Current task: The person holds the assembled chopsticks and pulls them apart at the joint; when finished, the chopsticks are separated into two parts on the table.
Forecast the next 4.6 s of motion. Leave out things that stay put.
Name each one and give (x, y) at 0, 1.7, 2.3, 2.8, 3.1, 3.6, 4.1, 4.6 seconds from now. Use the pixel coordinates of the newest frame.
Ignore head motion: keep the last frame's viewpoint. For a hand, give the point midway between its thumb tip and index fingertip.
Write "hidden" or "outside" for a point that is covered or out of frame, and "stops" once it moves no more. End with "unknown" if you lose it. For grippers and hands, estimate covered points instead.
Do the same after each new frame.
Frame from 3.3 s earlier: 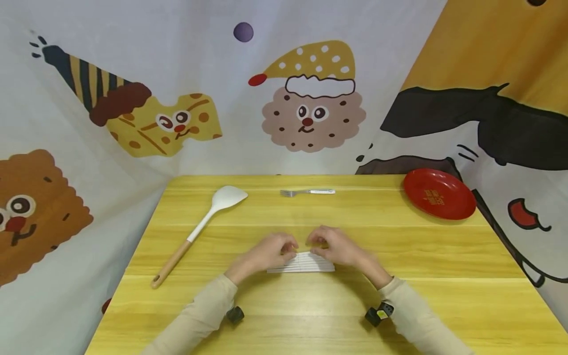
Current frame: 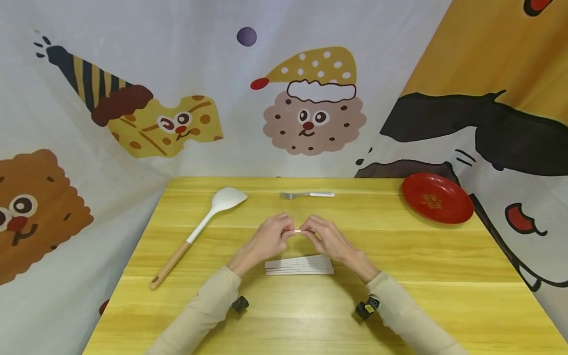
white chopstick tip half: (292, 232) hidden (249, 199) (277, 192) (287, 194) (293, 204) (294, 206) (289, 208)
white chopstick handle half: (303, 232) hidden (355, 203) (339, 193) (332, 191) (326, 200) (322, 206) (328, 207)

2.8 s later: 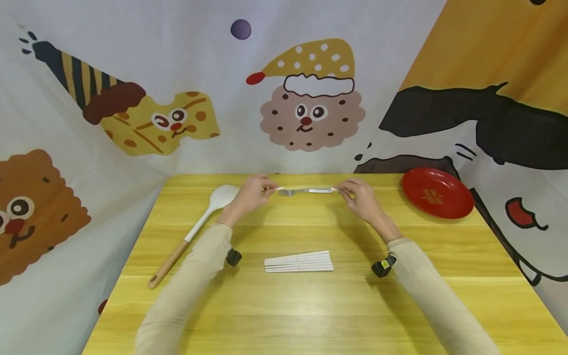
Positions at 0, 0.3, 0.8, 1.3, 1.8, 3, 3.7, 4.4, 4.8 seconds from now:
white chopstick tip half: (275, 189) (285, 191) (291, 200) (294, 202) (290, 208) stops
white chopstick handle half: (338, 189) (331, 188) (325, 196) (321, 202) (325, 208) stops
white chopstick tip half: (280, 258) (280, 258) (280, 258) (280, 258) (280, 258) (280, 258) (290, 255) (294, 235) (295, 233)
white chopstick handle half: (313, 252) (313, 252) (313, 252) (313, 252) (313, 252) (313, 252) (305, 254) (308, 235) (306, 233)
left hand: (278, 190) (286, 191) (292, 201) (293, 204) (295, 206) (291, 257) (291, 254) (299, 237) (299, 235)
right hand: (338, 191) (330, 188) (325, 197) (321, 203) (319, 196) (306, 256) (305, 254) (307, 236) (306, 234)

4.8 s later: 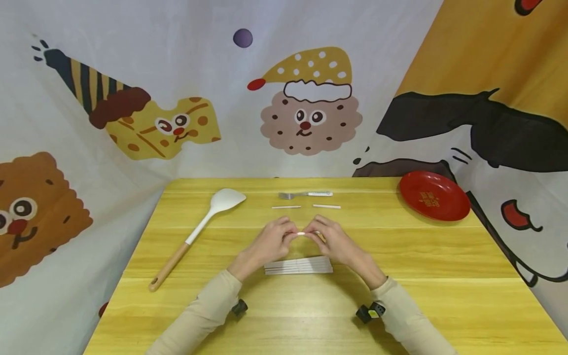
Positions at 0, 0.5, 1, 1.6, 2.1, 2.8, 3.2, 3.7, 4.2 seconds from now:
white chopstick tip half: (295, 234) (275, 218) (257, 204) (283, 200) (292, 207) (294, 211) (293, 213) (287, 212) (287, 212)
white chopstick handle half: (306, 234) (378, 216) (354, 210) (331, 204) (320, 208) (321, 210) (320, 211) (326, 210) (326, 210)
right hand: (306, 236) (377, 218) (356, 211) (333, 204) (321, 209) (322, 211) (321, 210) (320, 211) (315, 228)

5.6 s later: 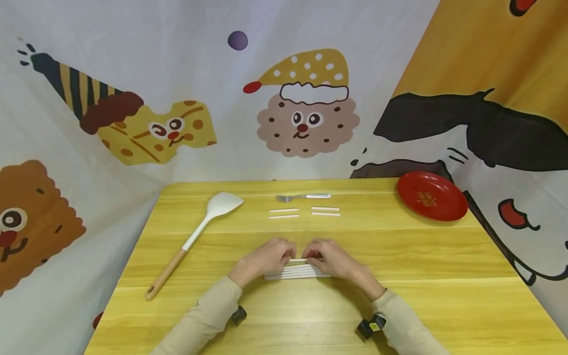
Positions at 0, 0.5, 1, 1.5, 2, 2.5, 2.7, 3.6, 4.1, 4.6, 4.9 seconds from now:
white chopstick tip half: (290, 260) (291, 252) (295, 230) (294, 231) (196, 194) (248, 204) (261, 206) (291, 216) (293, 222) (293, 224) (288, 225)
white chopstick handle half: (306, 259) (307, 252) (307, 230) (305, 231) (388, 212) (357, 214) (349, 214) (319, 214) (319, 219) (320, 219) (327, 221)
left hand: (291, 260) (294, 254) (300, 233) (297, 235) (207, 198) (248, 205) (259, 207) (290, 216) (292, 224) (292, 224) (291, 232)
right hand: (307, 262) (308, 253) (307, 233) (306, 234) (388, 215) (360, 215) (351, 214) (324, 215) (322, 219) (322, 219) (320, 223)

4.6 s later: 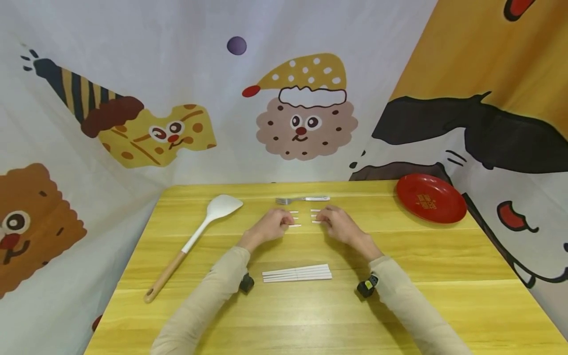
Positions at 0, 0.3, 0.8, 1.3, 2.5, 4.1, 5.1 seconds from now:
white chopstick tip half: (279, 270) (279, 270) (279, 270) (279, 270) (292, 252) (224, 208) (291, 226)
white chopstick handle half: (311, 266) (311, 266) (311, 266) (311, 266) (307, 251) hidden (321, 224)
left hand: (291, 226) (290, 234) (292, 262) (289, 272) (295, 254) (229, 212) (291, 227)
right hand: (321, 221) (319, 225) (312, 249) (306, 267) (308, 253) unknown

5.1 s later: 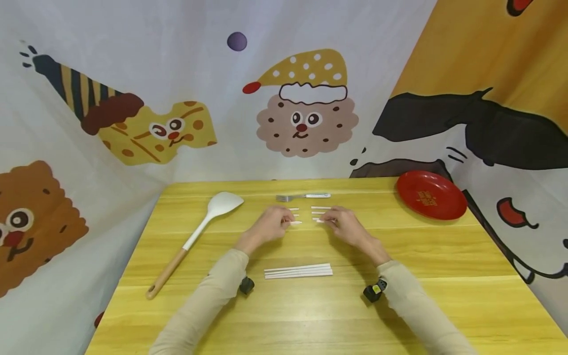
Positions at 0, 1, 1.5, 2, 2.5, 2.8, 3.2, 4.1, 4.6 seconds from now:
white chopstick tip half: (281, 269) (281, 269) (281, 269) (281, 269) (281, 269) (290, 267) (290, 264) (297, 238) (297, 244)
white chopstick handle half: (314, 265) (314, 265) (314, 265) (314, 265) (314, 265) (303, 265) (305, 264) (309, 237) (308, 244)
left hand: (292, 224) (292, 230) (292, 230) (294, 244) (291, 268) (289, 268) (288, 267) (301, 243) (299, 248)
right hand: (325, 222) (322, 226) (321, 227) (310, 251) (304, 268) (304, 268) (303, 267) (305, 241) (306, 247)

